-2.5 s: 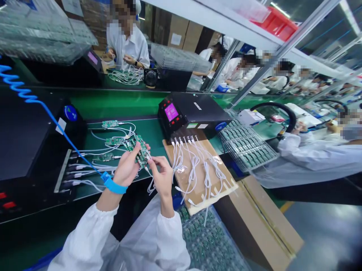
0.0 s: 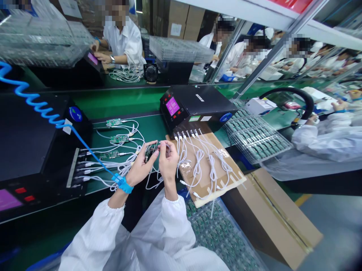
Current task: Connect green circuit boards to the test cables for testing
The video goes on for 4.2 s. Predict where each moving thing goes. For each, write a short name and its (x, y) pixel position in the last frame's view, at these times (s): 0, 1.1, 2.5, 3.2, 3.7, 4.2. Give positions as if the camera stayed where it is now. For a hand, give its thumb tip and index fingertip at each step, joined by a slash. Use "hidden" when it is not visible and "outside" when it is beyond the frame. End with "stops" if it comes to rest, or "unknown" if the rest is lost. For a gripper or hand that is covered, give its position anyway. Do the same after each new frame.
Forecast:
bunch of green circuit boards: (150, 152) (145, 145) (153, 141) (156, 142) (154, 144) (152, 141)
left hand: (158, 151)/(158, 142) (155, 144)/(154, 143) (162, 141)/(155, 139) (163, 135)/(162, 139) (162, 134)/(160, 139) (162, 138)/(157, 137)
right hand: (163, 143)/(160, 144) (169, 183)/(160, 171) (167, 161)/(165, 159) (165, 164)/(162, 164) stops

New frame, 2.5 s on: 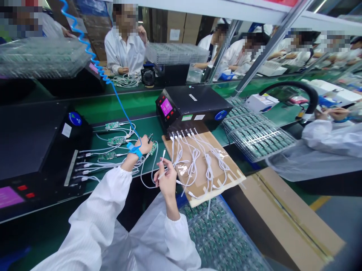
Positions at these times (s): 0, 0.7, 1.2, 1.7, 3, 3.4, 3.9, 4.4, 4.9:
green circuit board: hidden (153, 150) (153, 151) (155, 148) (159, 154) (162, 154) (161, 154) (163, 156) (165, 149)
left hand: (157, 142)/(150, 139) (154, 135)/(154, 139) (153, 134)/(153, 139) (153, 138)/(150, 138) (160, 140)/(162, 145) (164, 144)/(163, 153) (165, 148)/(158, 154) (168, 150)/(160, 154) (165, 148)/(159, 147)
right hand: (159, 161)/(159, 159) (157, 163)/(155, 163) (158, 163)/(155, 163) (159, 161)/(157, 163) (169, 146)/(166, 146) (165, 148)/(163, 147) (163, 149)/(162, 147) (164, 148)/(163, 148) (165, 144)/(164, 143)

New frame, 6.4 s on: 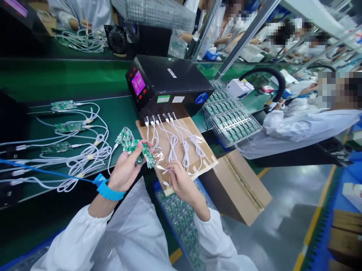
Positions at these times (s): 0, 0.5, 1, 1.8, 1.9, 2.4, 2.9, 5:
bunch of green circuit boards: (137, 153) (140, 152) (139, 151) (142, 155) (143, 156) (148, 156) (150, 156) (116, 171)
green circuit board: (148, 157) (153, 155) (155, 154) (159, 154) (159, 157) (162, 158) (164, 159) (161, 173)
white test cable: (171, 157) (171, 156) (172, 155) (168, 161) (165, 161) hidden hidden (171, 163)
left hand: (143, 141)/(146, 142) (148, 140)/(149, 141) (150, 143)/(149, 141) (150, 146)/(156, 146) (151, 148)/(158, 146) (160, 150)/(164, 149) (163, 154)/(165, 151) (124, 167)/(134, 164)
right hand: (169, 172)/(164, 170) (173, 171)/(170, 171) (173, 168)/(170, 168) (187, 153)/(189, 148) (182, 151)/(182, 148) (167, 156)/(164, 154) (169, 159)/(164, 158) (210, 174)/(208, 176)

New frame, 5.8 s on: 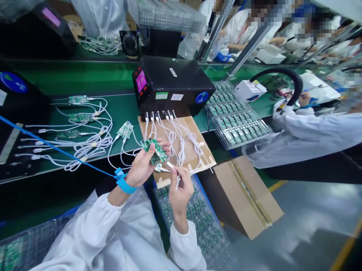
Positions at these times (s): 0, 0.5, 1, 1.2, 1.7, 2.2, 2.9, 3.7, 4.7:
bunch of green circuit boards: (152, 148) (150, 149) (150, 149) (156, 153) (161, 155) (162, 156) (156, 157) (164, 156) (169, 149)
green circuit board: (160, 153) (161, 153) (160, 156) (166, 160) (170, 161) (171, 161) (165, 166) (163, 172) hidden
white test cable: (181, 157) (183, 155) (184, 153) (186, 146) (186, 143) (187, 144) (186, 151) (188, 152) hidden
left hand: (159, 142)/(162, 139) (159, 147)/(161, 141) (162, 147)/(161, 143) (165, 149)/(169, 147) (173, 151)/(175, 155) (175, 154)/(174, 156) (167, 155)/(168, 157) (170, 142)/(174, 148) (167, 134)/(171, 140)
right hand: (173, 171)/(169, 167) (175, 169)/(171, 165) (186, 163)/(186, 156) (187, 152)/(183, 149) (179, 152)/(173, 149) (178, 155)/(173, 154) (187, 170)/(181, 160) (194, 169)/(191, 167) (189, 166)/(185, 163)

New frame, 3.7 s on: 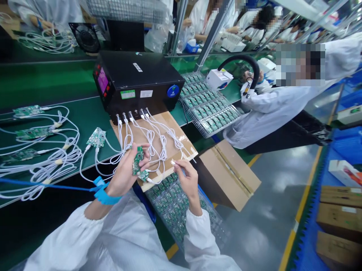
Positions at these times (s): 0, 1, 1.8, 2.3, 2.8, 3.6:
bunch of green circuit boards: (138, 160) (144, 150) (155, 149) (160, 148) (167, 148) (169, 151)
white test cable: (178, 147) (171, 148) (176, 145) (172, 142) (171, 137) (172, 139)
left hand: (141, 144)/(148, 149) (139, 136)/(145, 141) unknown
right hand: (175, 165)/(172, 163) (168, 164)/(164, 161) (186, 159)/(191, 163) (179, 135)/(177, 133) (169, 140)/(168, 138) (172, 142)/(171, 140)

